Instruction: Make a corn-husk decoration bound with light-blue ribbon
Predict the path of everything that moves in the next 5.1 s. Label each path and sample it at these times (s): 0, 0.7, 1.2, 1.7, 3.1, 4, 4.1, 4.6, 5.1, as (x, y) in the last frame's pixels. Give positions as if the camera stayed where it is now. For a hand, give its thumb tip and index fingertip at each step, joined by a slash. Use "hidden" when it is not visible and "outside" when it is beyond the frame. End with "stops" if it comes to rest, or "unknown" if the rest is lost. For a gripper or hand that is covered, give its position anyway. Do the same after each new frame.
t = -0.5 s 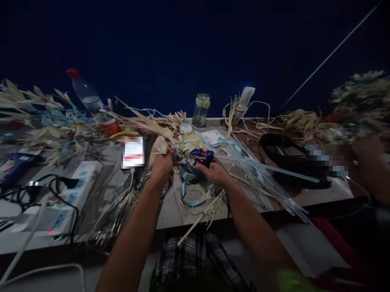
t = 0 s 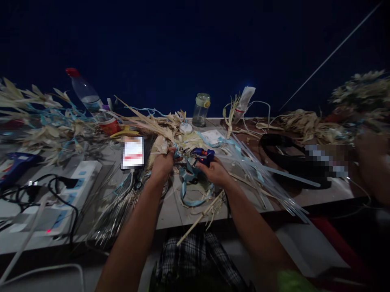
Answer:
blue hot glue gun: (204, 157) (222, 150) (216, 155) (210, 149) hidden (213, 145) stops
corn-husk sprig with light-blue ribbon: (177, 151) (177, 149) (177, 148) (177, 145) (187, 148) (190, 148) (189, 148) (186, 144) (187, 144)
left hand: (175, 151)/(176, 150) (176, 150)/(173, 150) (175, 148)/(174, 147) (177, 148)/(175, 145) (188, 154)/(185, 152) (191, 156)/(186, 154) (187, 151)/(184, 151) stops
right hand: (197, 163)/(201, 171) (214, 149)/(212, 152) (223, 146)/(212, 156) (213, 138)/(205, 148) (188, 144)/(190, 147) (187, 144)/(190, 149) (189, 143)/(191, 147) (187, 144)/(186, 146) (195, 143)/(192, 145)

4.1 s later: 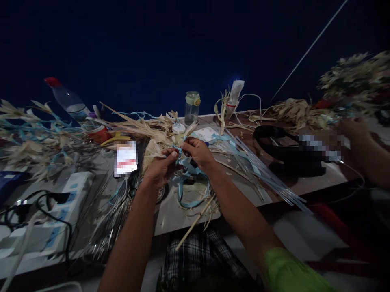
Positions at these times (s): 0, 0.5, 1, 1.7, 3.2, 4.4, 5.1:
left hand: (179, 153)/(176, 153) (178, 152)/(173, 151) (180, 153)/(175, 151) (181, 154)/(179, 147) (181, 155)/(177, 147) stops
right hand: (180, 144)/(183, 149) (177, 146)/(178, 147) (185, 144)/(184, 146) (180, 143)/(187, 148) (185, 142)/(185, 145) (183, 140)/(182, 142) (187, 142)/(187, 140)

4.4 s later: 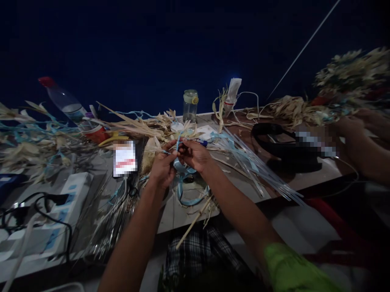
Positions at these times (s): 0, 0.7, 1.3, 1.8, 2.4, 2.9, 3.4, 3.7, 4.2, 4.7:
right hand: (182, 139)/(181, 141) (186, 140)/(186, 139) (184, 141)/(183, 145) (187, 142)/(185, 143) (185, 145)/(187, 144) (183, 140)/(185, 143) (182, 143)/(184, 145) (183, 140)/(185, 144) (185, 145)/(186, 144) (182, 139)/(187, 148)

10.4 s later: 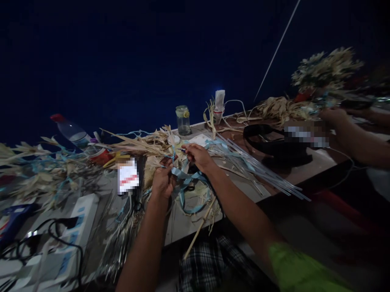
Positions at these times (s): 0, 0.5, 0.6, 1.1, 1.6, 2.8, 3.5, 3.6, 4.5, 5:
blue hot glue gun: hidden hidden hidden hidden (196, 158) (199, 147) (194, 154) (194, 154) (193, 155) (199, 154)
left hand: (177, 164)/(172, 158) (181, 165)/(178, 160) (181, 165)/(178, 159) (176, 164)/(173, 160) (175, 165)/(172, 160) (170, 164)/(166, 158) (169, 164)/(164, 158) (169, 164)/(164, 158) (170, 164)/(165, 159) (171, 164)/(168, 158)
right hand: (186, 145)/(186, 150) (179, 153)/(184, 157) (179, 154)/(184, 157) (188, 142)/(186, 150) (195, 156)/(203, 164) (196, 154)/(194, 151) (192, 163)/(190, 162) (192, 163)/(191, 164) (192, 163)/(191, 164) (201, 145)/(198, 154)

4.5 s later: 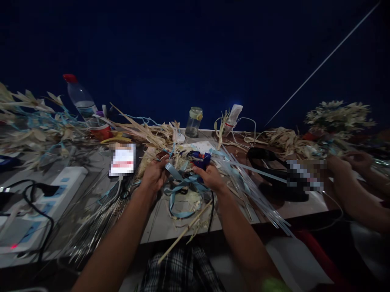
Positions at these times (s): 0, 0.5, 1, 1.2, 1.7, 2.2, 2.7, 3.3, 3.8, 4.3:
corn-husk sprig with light-blue ribbon: (172, 155) (173, 155) (175, 153) (180, 153) (182, 152) (179, 155) (179, 156) (175, 153) (171, 153) (170, 154)
left hand: (171, 161)/(168, 154) (173, 160)/(171, 154) (175, 161)/(173, 153) (176, 164)/(175, 154) (181, 163)/(178, 155) (181, 162)/(180, 152) (182, 161)/(180, 154) (175, 159)/(171, 151) (173, 158)/(171, 157) (173, 158)/(170, 158)
right hand: (194, 167)/(192, 167) (208, 151)/(201, 160) unknown

